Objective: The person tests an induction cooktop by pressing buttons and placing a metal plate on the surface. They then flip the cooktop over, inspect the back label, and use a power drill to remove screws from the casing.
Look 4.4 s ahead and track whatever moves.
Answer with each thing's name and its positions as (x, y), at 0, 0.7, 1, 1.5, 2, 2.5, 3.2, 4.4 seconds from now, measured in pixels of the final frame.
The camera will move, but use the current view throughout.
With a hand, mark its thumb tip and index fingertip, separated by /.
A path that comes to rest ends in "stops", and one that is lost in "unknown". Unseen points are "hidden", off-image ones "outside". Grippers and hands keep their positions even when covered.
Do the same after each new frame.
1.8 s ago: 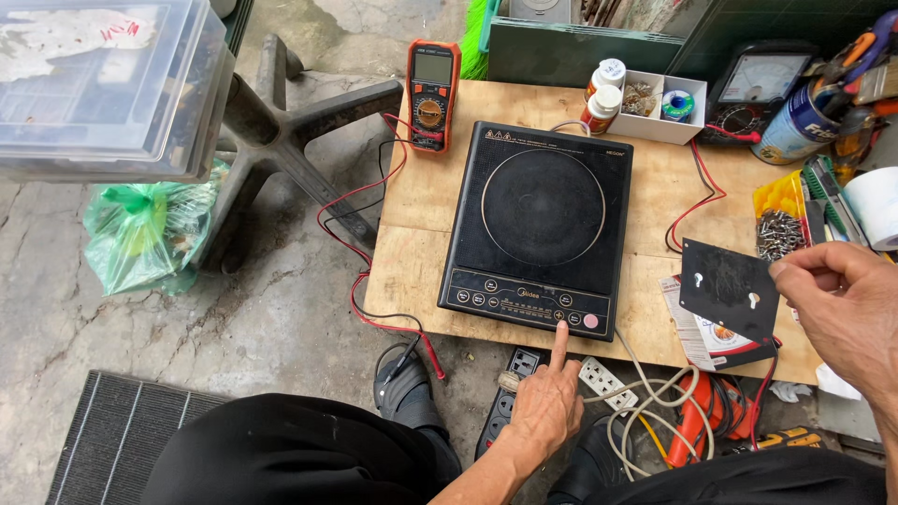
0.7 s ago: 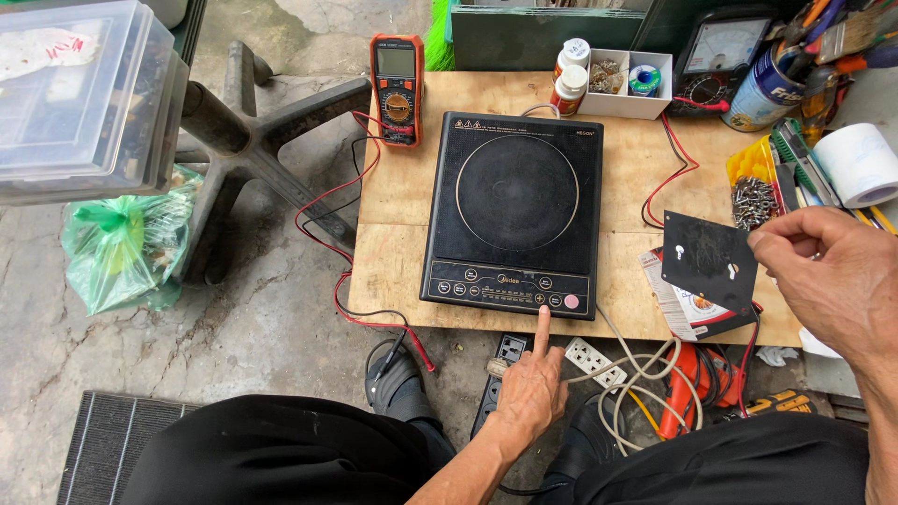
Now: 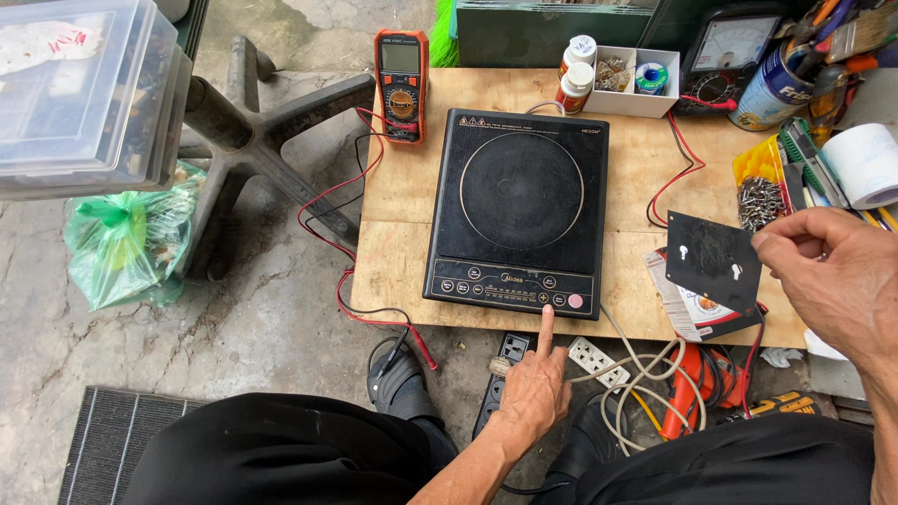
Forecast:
square dark metal plate: (713, 261) (713, 264) (713, 264) (712, 265) (713, 266) (717, 267) (706, 263) (656, 250)
left hand: (561, 384)/(555, 371) (563, 386)/(557, 370) (562, 385)/(557, 371) (577, 379)/(577, 355) (587, 367)/(585, 346) (597, 373)/(586, 346) (603, 388)/(593, 383) (514, 349)/(504, 327)
right hand: (764, 235)/(759, 242) (763, 236)/(759, 240) (763, 236)/(759, 242) (762, 237)/(759, 243) (762, 240)/(757, 244) (765, 241)/(762, 246) (750, 234)/(750, 241) (702, 228)/(694, 237)

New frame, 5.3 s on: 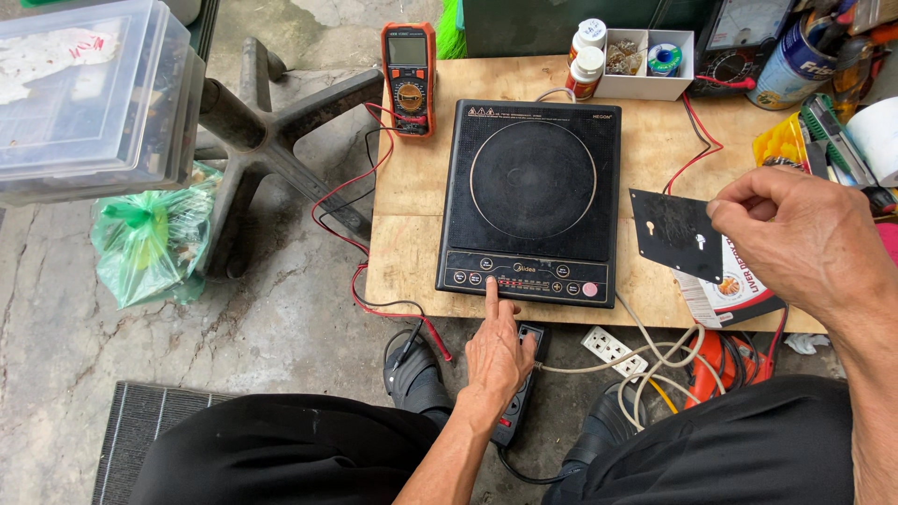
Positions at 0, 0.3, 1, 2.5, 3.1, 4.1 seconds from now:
left hand: (531, 339)/(517, 318) (531, 343)/(516, 328) (533, 346)/(521, 333) stops
right hand: (729, 210)/(721, 223) (728, 211)/(723, 223) (727, 211)/(723, 221) (730, 213)/(723, 225) (727, 211)/(724, 224) (739, 192)/(733, 197)

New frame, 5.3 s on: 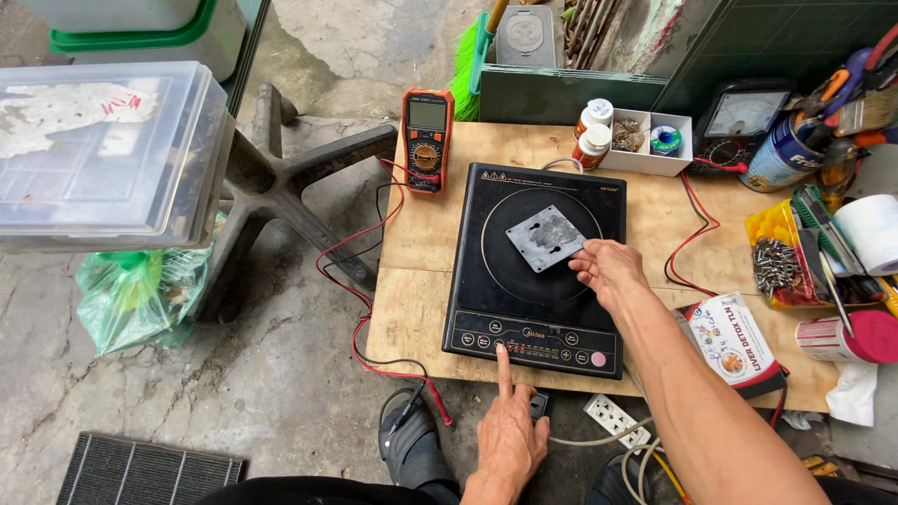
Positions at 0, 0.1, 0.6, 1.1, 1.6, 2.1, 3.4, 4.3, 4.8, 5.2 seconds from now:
left hand: (545, 424)/(534, 403) (546, 424)/(534, 403) (546, 425)/(533, 405) (574, 480)/(559, 446) (442, 326)/(445, 311) (442, 331)/(446, 341) (440, 333)/(446, 344) (447, 335)/(452, 344) stops
right hand: (583, 245)/(584, 243) (580, 244)/(580, 245) (704, 184)/(698, 177) (772, 332)/(764, 328) (732, 342)/(728, 335) (642, 337)/(636, 329) (633, 334)/(621, 341) (641, 330)/(627, 337) stops

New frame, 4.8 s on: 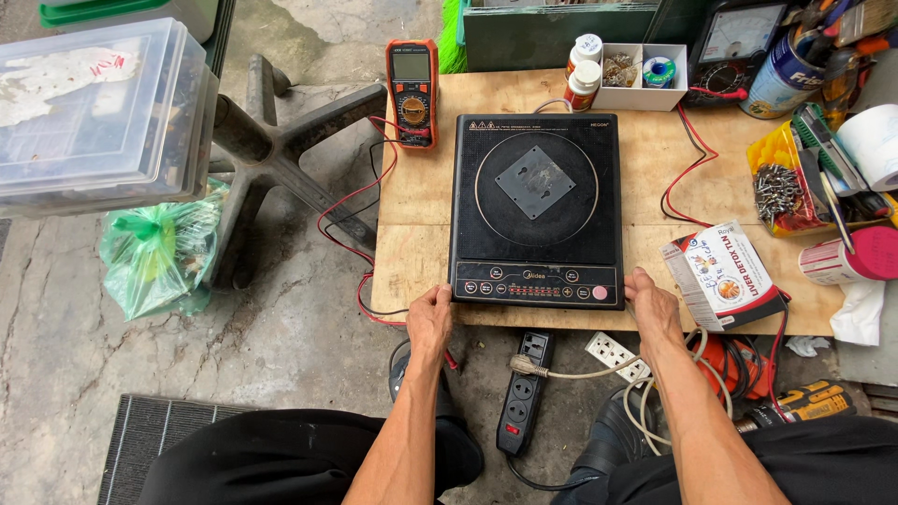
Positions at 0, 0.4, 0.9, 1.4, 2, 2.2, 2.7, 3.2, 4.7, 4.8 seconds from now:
left hand: (445, 285)/(451, 294) (445, 284)/(451, 292) (445, 285)/(452, 294) (445, 283)/(452, 293) (445, 284)/(452, 295) (445, 285)/(451, 293) (473, 289)/(453, 291) (459, 284)/(452, 289) stops
right hand: (637, 267)/(625, 276) (635, 268)/(626, 276) (635, 268)/(624, 276) (636, 269)/(624, 275) (628, 273)/(626, 279) (625, 275)/(623, 280) (616, 279)/(621, 276) (612, 283)/(624, 275) (622, 287)/(626, 278) (622, 287)/(627, 278)

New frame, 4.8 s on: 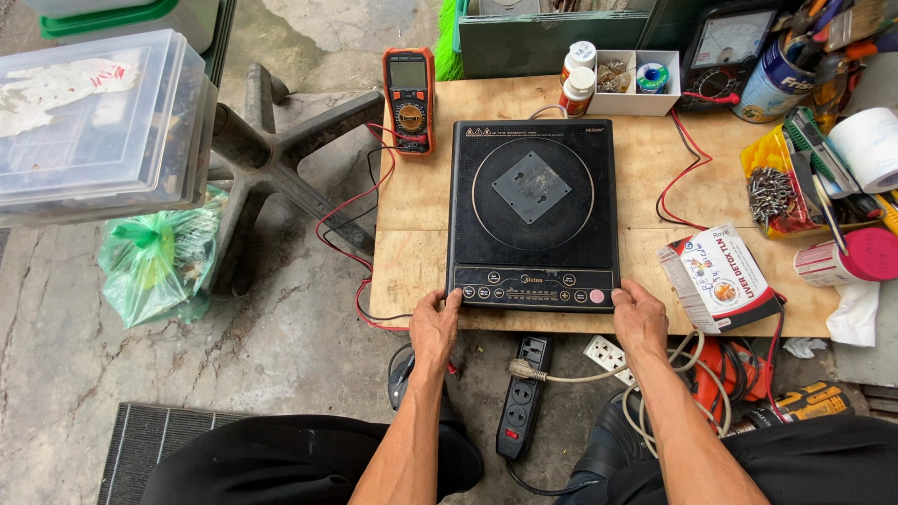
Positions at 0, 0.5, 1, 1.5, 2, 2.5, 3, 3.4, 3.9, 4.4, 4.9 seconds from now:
right hand: (619, 290)/(623, 282) (604, 291)/(615, 281) (595, 294)/(610, 280) (594, 294)/(614, 281) (595, 294)/(616, 282) (595, 294)/(614, 281) (595, 294)/(612, 282) (595, 294)/(611, 282) (597, 294)/(613, 282) (603, 293)/(612, 282) (613, 292)/(618, 283)

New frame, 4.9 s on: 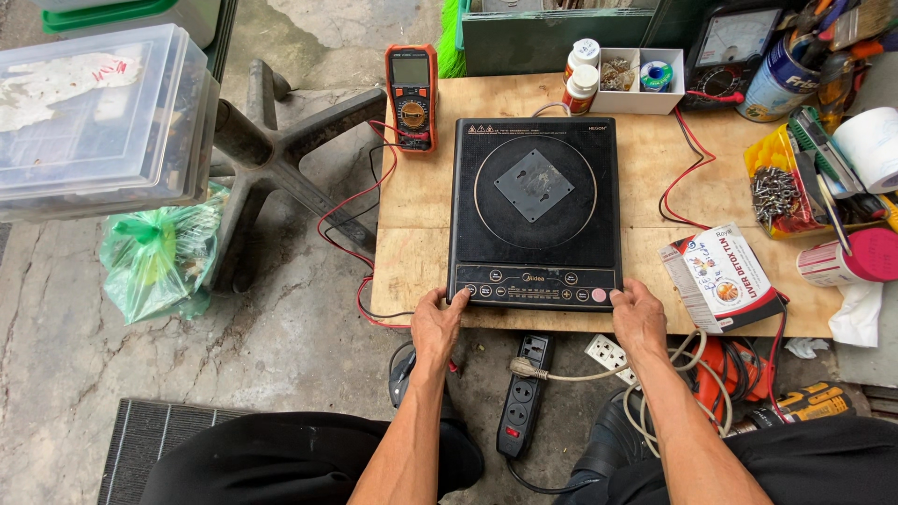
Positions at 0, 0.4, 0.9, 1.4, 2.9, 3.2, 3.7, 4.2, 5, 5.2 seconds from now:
square dark metal plate: (535, 185) (535, 185) (535, 185) (535, 185) (535, 185) (535, 185) (535, 185) (529, 208) (453, 251) (410, 232)
left hand: (465, 293)/(453, 293) (468, 294)/(454, 293) (470, 292)/(453, 294) (469, 292)/(454, 295) (427, 255)/(432, 264) (478, 210)/(481, 201) (490, 192)/(493, 182) (499, 206)/(490, 203) (423, 244)/(422, 246) (382, 240)/(381, 242)
right hand: (615, 291)/(619, 282) (621, 290)/(621, 281) (621, 290)/(622, 281) (621, 290)/(622, 283) (459, 394)/(444, 369) (563, 252)/(558, 245) (591, 198)/(597, 179) (574, 209)/(587, 194) (537, 267)/(538, 243) (579, 257)/(580, 239)

